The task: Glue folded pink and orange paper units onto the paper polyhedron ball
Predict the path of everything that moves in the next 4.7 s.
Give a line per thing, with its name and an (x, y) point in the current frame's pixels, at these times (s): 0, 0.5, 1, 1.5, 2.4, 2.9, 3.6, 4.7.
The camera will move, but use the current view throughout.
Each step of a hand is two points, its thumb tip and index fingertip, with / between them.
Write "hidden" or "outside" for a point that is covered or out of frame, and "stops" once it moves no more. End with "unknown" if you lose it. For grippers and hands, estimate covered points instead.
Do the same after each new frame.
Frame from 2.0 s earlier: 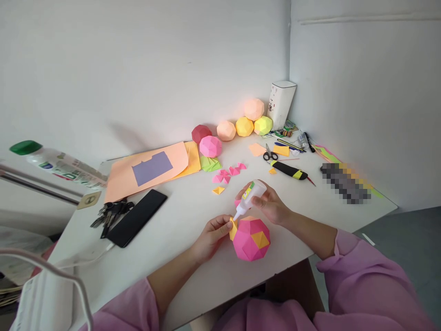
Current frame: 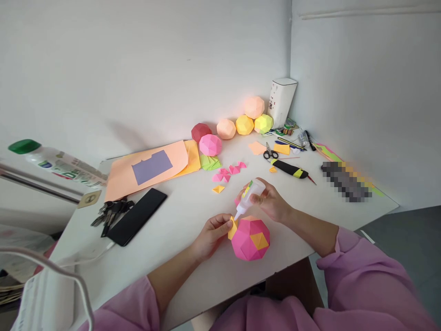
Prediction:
pink and orange paper ball: (250, 239) (250, 239) (248, 236) (246, 232) (252, 249) (250, 247) (244, 236) (235, 223)
small white glue bottle: (249, 197) (249, 195) (252, 180) (257, 178) (248, 181) stops
left hand: (233, 221)/(234, 226) (233, 222)/(234, 227) (230, 220)/(231, 225) (229, 228)/(232, 229) (243, 252)/(242, 252) (242, 249)/(246, 252) (243, 252)/(248, 257) (234, 235)/(244, 232)
right hand: (249, 196)/(248, 192) (250, 191)/(247, 191) (252, 186)/(256, 177) (256, 187)/(255, 190) (254, 245)/(252, 240) (256, 254)/(255, 245) (253, 250)/(262, 252) (246, 233)/(244, 241)

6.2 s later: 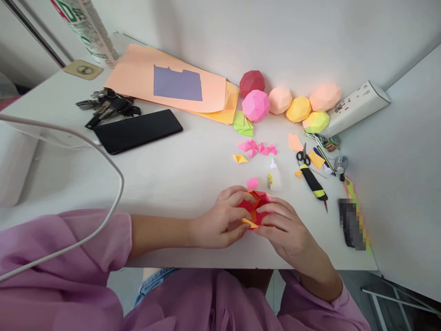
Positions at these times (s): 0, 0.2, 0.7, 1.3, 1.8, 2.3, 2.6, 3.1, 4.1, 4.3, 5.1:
pink and orange paper ball: (254, 209) (254, 206) (256, 201) (257, 202) (258, 202) (257, 203) (257, 203) (257, 203) (257, 206) (256, 206) (262, 201)
left hand: (248, 224)/(255, 227) (247, 221)/(253, 222) (247, 214)/(256, 215) (248, 212)/(256, 214) (248, 213)/(258, 214) (249, 213)/(257, 215) (250, 214)/(259, 214) (255, 215)/(255, 215) (251, 216)/(248, 221) (254, 219)/(246, 222) (243, 185)/(259, 184)
right hand: (263, 226)/(252, 234) (263, 223)/(255, 227) (262, 209)/(259, 212) (264, 208)/(261, 215) (264, 209)/(262, 214) (264, 209)/(261, 214) (263, 209)/(260, 215) (262, 211)/(259, 217) (264, 208)/(257, 203) (262, 210)/(255, 207) (290, 191)/(278, 199)

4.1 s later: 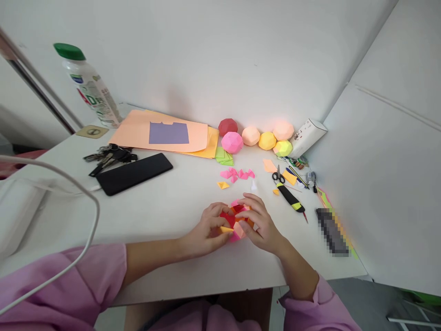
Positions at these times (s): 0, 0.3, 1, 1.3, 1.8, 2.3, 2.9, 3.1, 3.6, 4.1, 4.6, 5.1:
pink and orange paper ball: (236, 222) (236, 222) (240, 217) (237, 216) (233, 220) (231, 220) (235, 217) (233, 215) (228, 209) (229, 204) (222, 213) (225, 215)
left hand: (232, 232)/(231, 237) (235, 233)/(229, 239) (222, 205)/(238, 203) (230, 211)/(243, 210) (229, 213)/(230, 198) (235, 229)/(232, 202) (214, 203)/(240, 200) (223, 201)/(245, 202) (217, 206)/(227, 195) (223, 210)/(221, 187) (211, 189)/(232, 202) (211, 191)/(235, 206)
right hand: (242, 221)/(235, 218) (240, 223)/(234, 222) (259, 203)/(254, 212) (254, 206)/(250, 215) (242, 221)/(243, 225) (239, 227)/(244, 231) (242, 237)/(241, 237) (236, 235)/(238, 237) (238, 225)/(235, 228) (250, 213)/(243, 216) (242, 222)/(240, 215) (227, 240)/(233, 209)

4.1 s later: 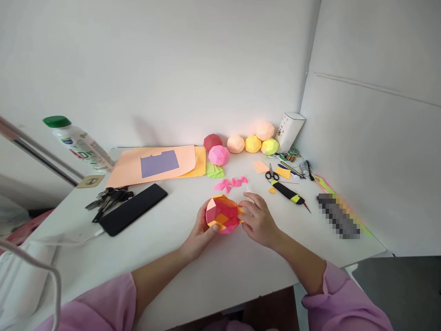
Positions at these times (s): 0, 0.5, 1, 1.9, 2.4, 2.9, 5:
pink and orange paper ball: (223, 214) (216, 225) (221, 226) (260, 184) (261, 162) stops
pile of folded pink paper units: (231, 184) (231, 184) (231, 184) (231, 184) (231, 184) (242, 179) (262, 181)
left hand: (216, 222)/(213, 199) (202, 204)/(226, 211) (205, 205)/(231, 214) (216, 209)/(231, 218) (229, 227)/(216, 248) (233, 232)/(224, 257) (230, 224)/(221, 249)
right hand: (246, 217)/(239, 222) (237, 228)/(231, 222) (227, 250)/(226, 218) (257, 195)/(262, 182) (242, 200)/(237, 189) (225, 188)/(227, 179) unknown

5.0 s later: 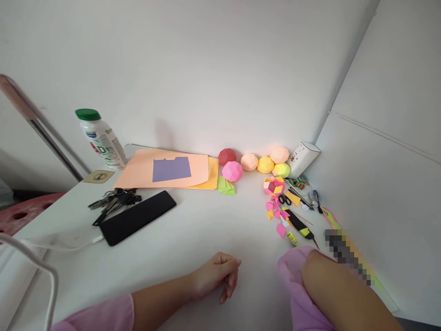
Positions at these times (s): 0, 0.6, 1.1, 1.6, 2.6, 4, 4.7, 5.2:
stack of green paper squares: (226, 187) (226, 187) (226, 187) (222, 185) (234, 187) (213, 229) stops
left hand: (243, 256)/(229, 284) (243, 255)/(229, 283) (239, 245)/(229, 273) (236, 241)/(228, 266) (215, 211)/(220, 208) (224, 226)/(222, 223) (219, 232)/(219, 223) (222, 233)/(224, 227)

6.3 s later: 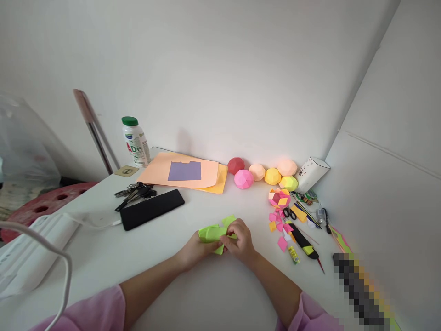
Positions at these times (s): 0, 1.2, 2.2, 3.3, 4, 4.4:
stack of green paper squares: (212, 237) (208, 227) (212, 231) (213, 236) stops
green paper square: (220, 234) (234, 219) hidden hidden hidden hidden
left hand: (226, 240)/(226, 243) (217, 228)/(215, 220) (220, 232)/(222, 227) (219, 235)/(221, 229) (221, 237)/(222, 229) (220, 234)/(219, 226)
right hand: (224, 234)/(231, 238) (240, 218)/(240, 226) (233, 224)/(234, 234) (227, 228)/(228, 236) (223, 232)/(233, 238) (228, 226)/(233, 237)

